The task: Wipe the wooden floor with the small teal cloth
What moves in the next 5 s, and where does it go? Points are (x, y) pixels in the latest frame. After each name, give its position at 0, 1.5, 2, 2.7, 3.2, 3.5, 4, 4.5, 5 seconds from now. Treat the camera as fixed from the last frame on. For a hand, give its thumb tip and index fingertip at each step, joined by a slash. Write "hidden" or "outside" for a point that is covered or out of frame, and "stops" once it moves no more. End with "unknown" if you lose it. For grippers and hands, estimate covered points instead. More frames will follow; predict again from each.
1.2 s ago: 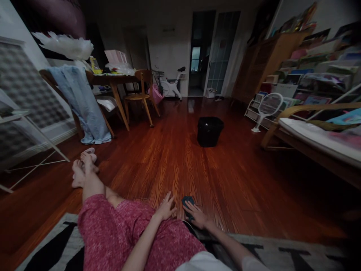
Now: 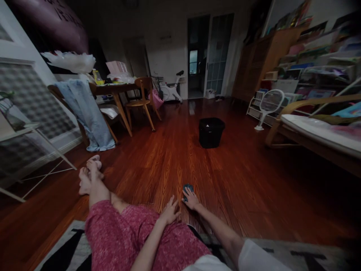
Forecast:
small teal cloth: (188, 190) (197, 216) (186, 190) (188, 191) (177, 182) (157, 177) (217, 178) (165, 177) (177, 188)
left hand: (180, 214)/(178, 200) (180, 215)/(178, 200) (181, 215)/(179, 200) (197, 209)/(193, 192) (184, 189)/(180, 180) (165, 177)/(157, 175) (221, 188)/(220, 179) (171, 183)/(167, 178) (187, 195)/(181, 187)
right hand: (182, 199)/(182, 191) (197, 239)/(191, 221) (181, 200)/(180, 189) (226, 194)/(224, 186) stops

